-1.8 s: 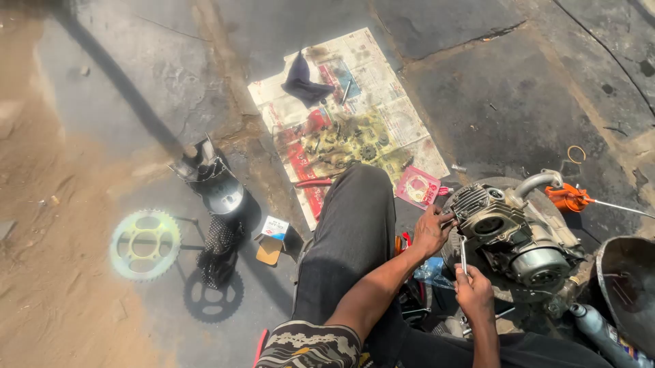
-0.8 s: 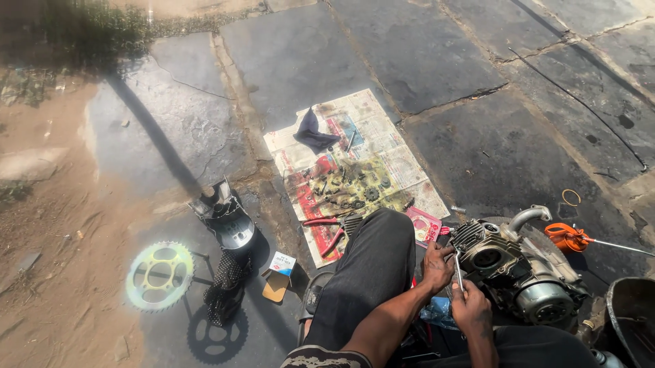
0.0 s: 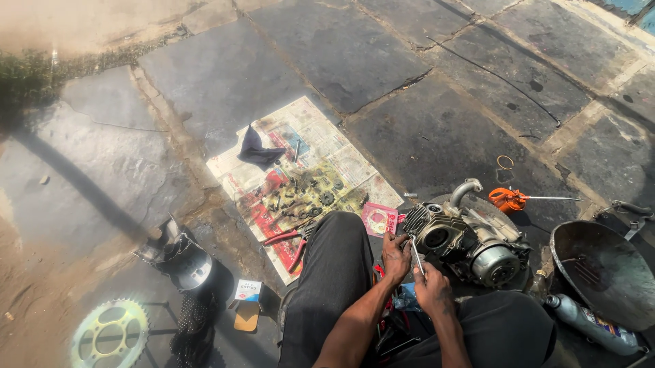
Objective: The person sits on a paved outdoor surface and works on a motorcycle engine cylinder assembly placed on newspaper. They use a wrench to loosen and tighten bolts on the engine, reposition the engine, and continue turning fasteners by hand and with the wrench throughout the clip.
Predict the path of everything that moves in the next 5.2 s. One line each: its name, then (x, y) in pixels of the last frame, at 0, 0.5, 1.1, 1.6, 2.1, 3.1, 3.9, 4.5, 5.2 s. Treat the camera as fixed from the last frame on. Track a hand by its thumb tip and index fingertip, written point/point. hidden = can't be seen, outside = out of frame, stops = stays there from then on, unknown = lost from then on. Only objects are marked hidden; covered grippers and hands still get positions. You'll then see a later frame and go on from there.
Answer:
silver wrench: (418, 259) (418, 257) (419, 255) (420, 259) (402, 255) (405, 255) (408, 251) stops
left hand: (411, 242)/(407, 235) (410, 240)/(405, 234) (406, 237)/(401, 231) (402, 240)/(397, 233) (390, 230)/(393, 236) (400, 243)/(397, 238) (400, 241)/(399, 238) (397, 237)/(397, 233) (399, 239)/(397, 231)
right hand: (416, 268)/(418, 266) (416, 266)/(417, 265) (417, 266)/(418, 269) (417, 268)/(418, 273) (402, 266)/(403, 268) (403, 258)/(401, 268) (409, 257)/(406, 262) (407, 255)/(404, 264) (408, 256)/(408, 260)

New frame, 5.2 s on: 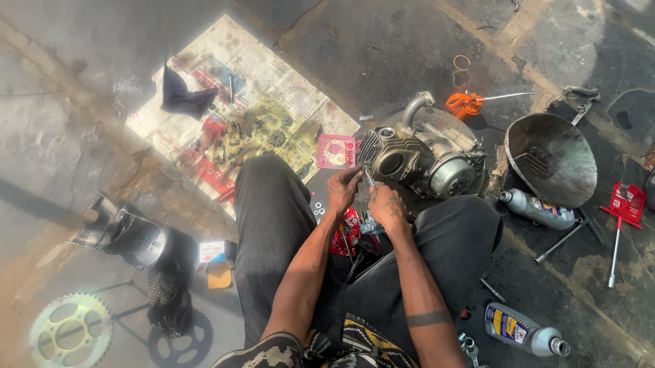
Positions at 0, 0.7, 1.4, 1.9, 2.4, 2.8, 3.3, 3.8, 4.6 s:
silver wrench: (369, 179) (369, 179) (369, 184) (367, 182) (368, 185) (367, 184) (369, 172) (388, 163) (381, 162)
right hand: (372, 188)/(373, 192) (371, 187)/(372, 190) (369, 191)/(371, 195) (368, 190)/(369, 194) (368, 193)/(369, 196) (366, 192)/(367, 198) (372, 182)/(373, 189) (389, 174)/(387, 174) (383, 173)/(381, 178)

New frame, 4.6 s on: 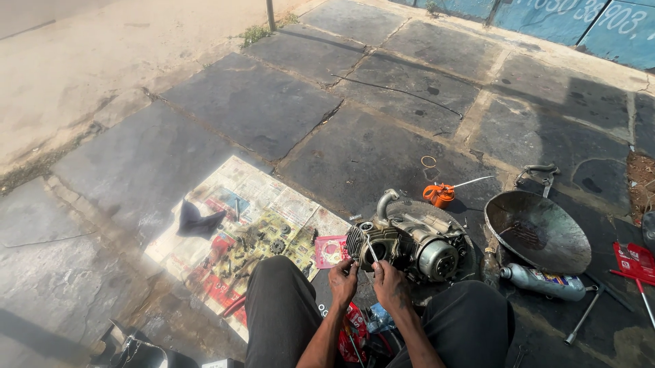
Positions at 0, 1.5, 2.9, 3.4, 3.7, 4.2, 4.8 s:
silver wrench: (372, 252) (397, 258) (402, 264) (403, 265) stops
left hand: (357, 263)/(351, 258) (366, 263)/(362, 259) stops
right hand: (375, 263)/(376, 269) (396, 268)/(395, 270) (399, 273)/(399, 276) (397, 273)/(397, 277) (399, 274)/(399, 279) stops

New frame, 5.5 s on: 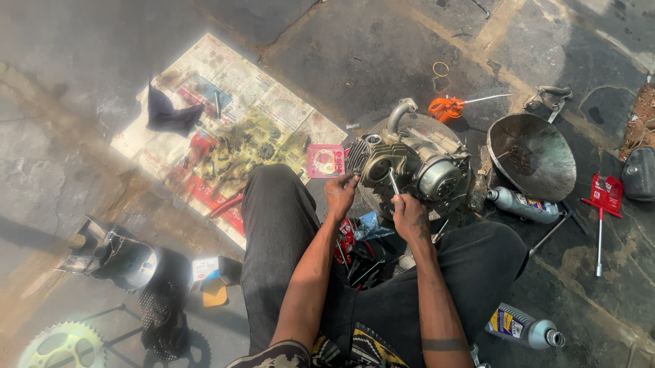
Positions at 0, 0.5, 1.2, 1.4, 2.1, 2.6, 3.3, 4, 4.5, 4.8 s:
silver wrench: (394, 184) (368, 213) (356, 204) (346, 201) stops
small round metal valve cap: hidden hidden (302, 213) (307, 200) (326, 159) (344, 121) (378, 121) (376, 131) (375, 137) (379, 136)
left hand: (357, 177)/(351, 174) (333, 190)/(327, 196) (342, 196)/(341, 188) (323, 186)/(318, 182) (304, 207)/(304, 200) (343, 127)/(337, 115) (378, 126)/(375, 113) (373, 138)/(369, 125) (368, 143)/(367, 133) (372, 143)/(369, 133)
right hand: (397, 197)/(394, 201) (375, 224)/(373, 222) (404, 211)/(406, 202) (416, 206)/(422, 196) (418, 193)/(424, 185) (413, 203)/(418, 193) (409, 145)/(410, 120) (381, 135)/(379, 124) stops

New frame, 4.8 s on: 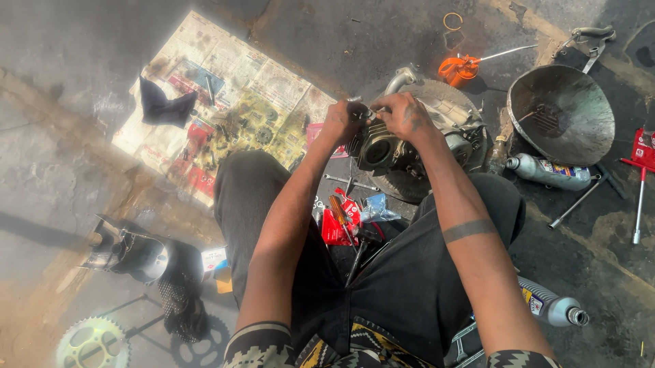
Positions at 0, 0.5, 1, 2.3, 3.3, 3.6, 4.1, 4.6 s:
left hand: (369, 120)/(365, 109) (366, 119)/(369, 107) (370, 118)/(371, 101) (383, 150)/(375, 112) (379, 151)/(368, 112) stops
right hand: (380, 113)/(373, 105) (374, 119)/(377, 112) (383, 113)/(379, 108) (376, 121)/(375, 109) (373, 122)/(369, 111) (372, 122)/(368, 111) (370, 122)/(368, 111) (368, 126)/(371, 114)

